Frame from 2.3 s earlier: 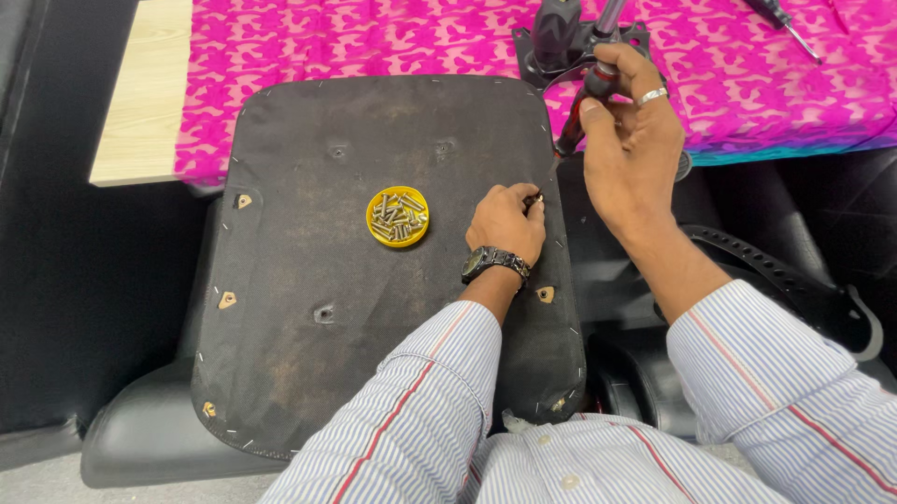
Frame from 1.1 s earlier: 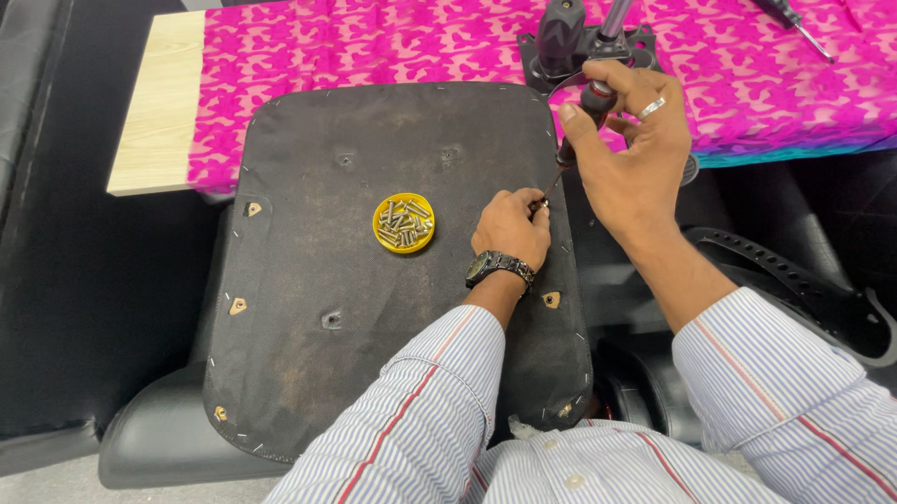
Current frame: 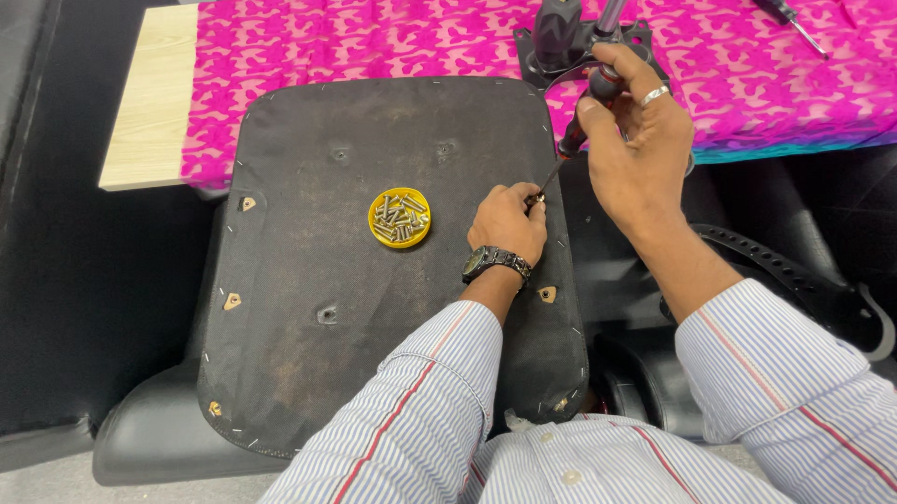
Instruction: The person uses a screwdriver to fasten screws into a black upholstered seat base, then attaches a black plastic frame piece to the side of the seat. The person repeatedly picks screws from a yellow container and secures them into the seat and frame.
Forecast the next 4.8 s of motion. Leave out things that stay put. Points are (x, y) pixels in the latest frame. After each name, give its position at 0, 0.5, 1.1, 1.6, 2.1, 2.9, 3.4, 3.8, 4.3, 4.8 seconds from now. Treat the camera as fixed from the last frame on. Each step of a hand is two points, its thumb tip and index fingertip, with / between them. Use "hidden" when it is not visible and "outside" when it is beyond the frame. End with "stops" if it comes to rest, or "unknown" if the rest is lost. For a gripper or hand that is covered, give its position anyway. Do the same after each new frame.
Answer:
red and black screwdriver: (580, 126) (580, 126) (580, 120) (572, 123) (579, 124) (588, 131) (587, 143) (581, 134) (576, 135) (584, 126)
right hand: (584, 106)/(596, 54) (580, 101)/(599, 63) (589, 101)/(601, 45) (559, 105)/(576, 61) (581, 101)/(602, 43) (602, 113)/(621, 52) (591, 114)/(615, 72) (575, 116)/(600, 66) (578, 112)/(598, 53) (585, 106)/(603, 40)

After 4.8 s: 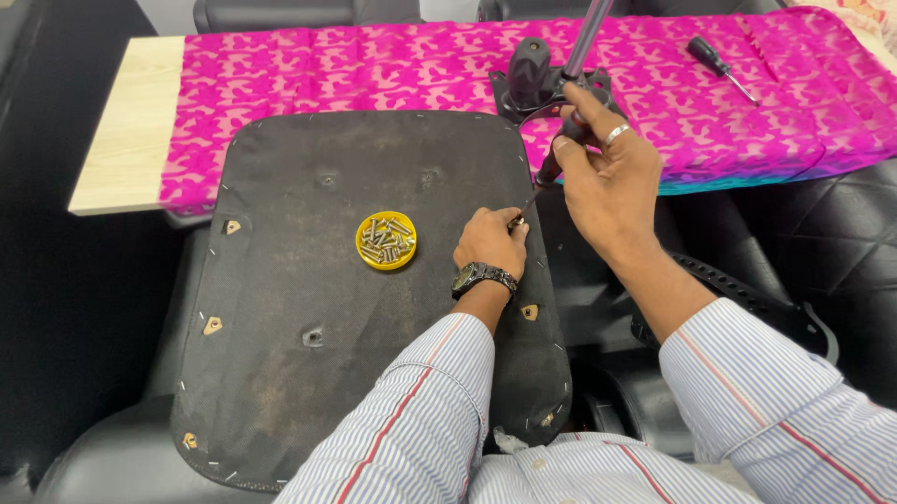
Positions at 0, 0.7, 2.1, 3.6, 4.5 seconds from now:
right hand: (556, 141)/(568, 88) (557, 145)/(574, 88) (547, 157)/(564, 110) (544, 137)/(562, 89) (558, 144)/(562, 96)

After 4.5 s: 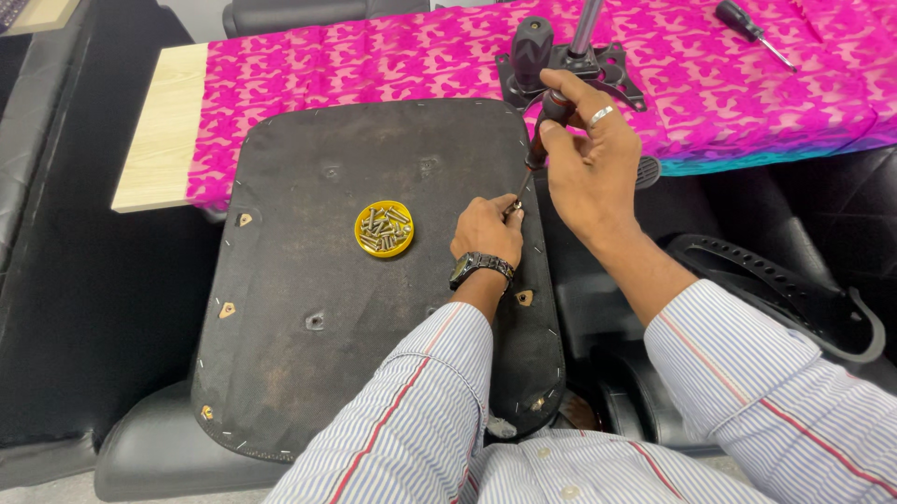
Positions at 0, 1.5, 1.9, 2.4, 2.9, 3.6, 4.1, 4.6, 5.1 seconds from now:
red and black screwdriver: (541, 141) (540, 136) (538, 138) (540, 142) (542, 147) (544, 144) (536, 149) (534, 148) (519, 140)
left hand: (517, 212)/(511, 197) (515, 212)/(508, 199) (514, 213)/(506, 201) (512, 212)/(505, 200) (511, 215)/(504, 203) (511, 215)/(505, 200) (513, 214)/(508, 202) (517, 215)/(505, 201) (514, 216)/(503, 213)
right hand: (544, 126)/(546, 74) (528, 119)/(551, 75) (539, 115)/(550, 67) (527, 135)/(555, 88) (537, 132)/(557, 94) (550, 138)/(559, 89) (525, 132)/(537, 93) (522, 125)/(538, 87) (504, 121)/(523, 85)

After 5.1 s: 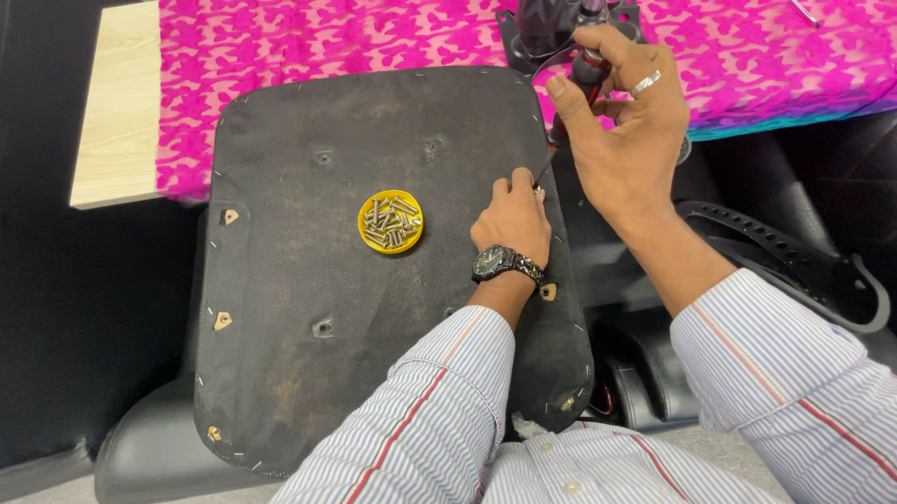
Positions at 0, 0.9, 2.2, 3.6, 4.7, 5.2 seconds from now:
red and black screwdriver: (569, 109) (566, 108) (560, 108) (568, 99) (568, 177) (546, 246)
small metal screw: (537, 190) (537, 187) (539, 186) (536, 178) (455, 183) hidden
left hand: (540, 191)/(526, 187) (541, 188)/(531, 186) (543, 189)/(533, 187) (539, 181)/(531, 176) (457, 189)/(448, 188) (390, 193)/(378, 187)
right hand: (551, 85)/(580, 40) (552, 80)/(579, 34) (552, 93)/(572, 31) (544, 91)/(573, 27) (540, 164)/(539, 133) (516, 234)/(516, 208)

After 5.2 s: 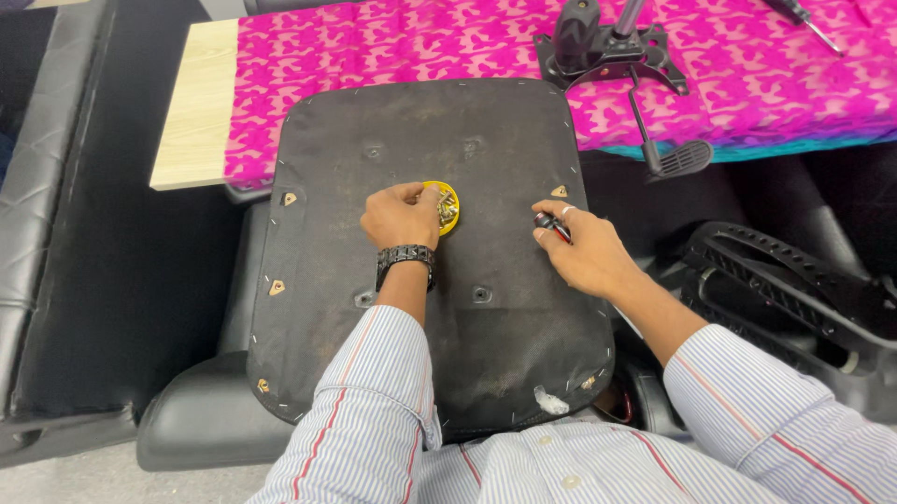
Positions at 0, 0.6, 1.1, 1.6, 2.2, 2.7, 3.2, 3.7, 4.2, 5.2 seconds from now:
red and black screwdriver: (572, 246) (570, 287) (580, 309) (578, 330) (571, 331) (584, 267) (619, 256) (677, 276) (673, 324) (673, 309)
yellow container of screws: (435, 209) (435, 215) (425, 207) (422, 211) (422, 233) stops
black plastic armrest frame: (792, 273) (792, 273) (792, 273) (792, 273) (792, 273) (792, 273) (792, 273) (792, 273) (769, 285) (766, 271)
left hand: (431, 190)/(419, 186) (468, 227)/(408, 182) (456, 227)/(420, 182) (451, 231)/(412, 190) (499, 247)/(497, 244) (617, 262)/(586, 245) (641, 265)/(616, 267) (701, 287)/(668, 284) (690, 345)/(655, 339) (688, 330)/(654, 324)
right hand: (544, 233)/(545, 210) (535, 279)/(547, 245) (548, 293)/(571, 259) (558, 322)/(577, 268) (553, 307)/(573, 281) (597, 237)/(594, 238) (650, 234)/(624, 246) (674, 287)/(670, 277) (777, 353)/(778, 339) (784, 295)/(781, 273)

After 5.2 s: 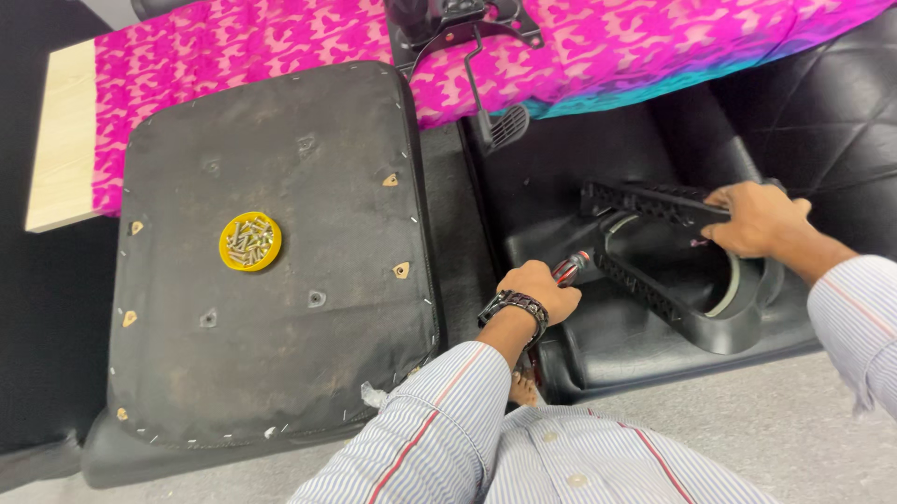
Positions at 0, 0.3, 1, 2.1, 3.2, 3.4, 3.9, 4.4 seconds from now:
red and black screwdriver: (561, 273) (561, 256) (553, 230) (562, 241) (622, 333) (613, 358) (601, 308) (520, 234)
black plastic armrest frame: (687, 213) (639, 217) (557, 212) (566, 207) (613, 295) (600, 298) stops
black plastic armrest frame: (680, 277) (680, 277) (680, 277) (676, 267) (743, 228) (679, 260) (650, 251) (534, 208)
left hand: (571, 294)/(548, 291) (566, 277)/(546, 264) (566, 247)/(548, 239) (577, 262)/(556, 259) (606, 331)/(619, 335) (599, 364)/(613, 362) (624, 323)/(604, 321) (568, 231)/(544, 248)
right hand: (710, 235)/(711, 211) (691, 216)/(682, 186) (593, 288)/(594, 252) (692, 347)/(693, 302) (762, 257)/(797, 242) (716, 306)/(734, 296) (677, 313)/(696, 267) (553, 297)/(584, 269)

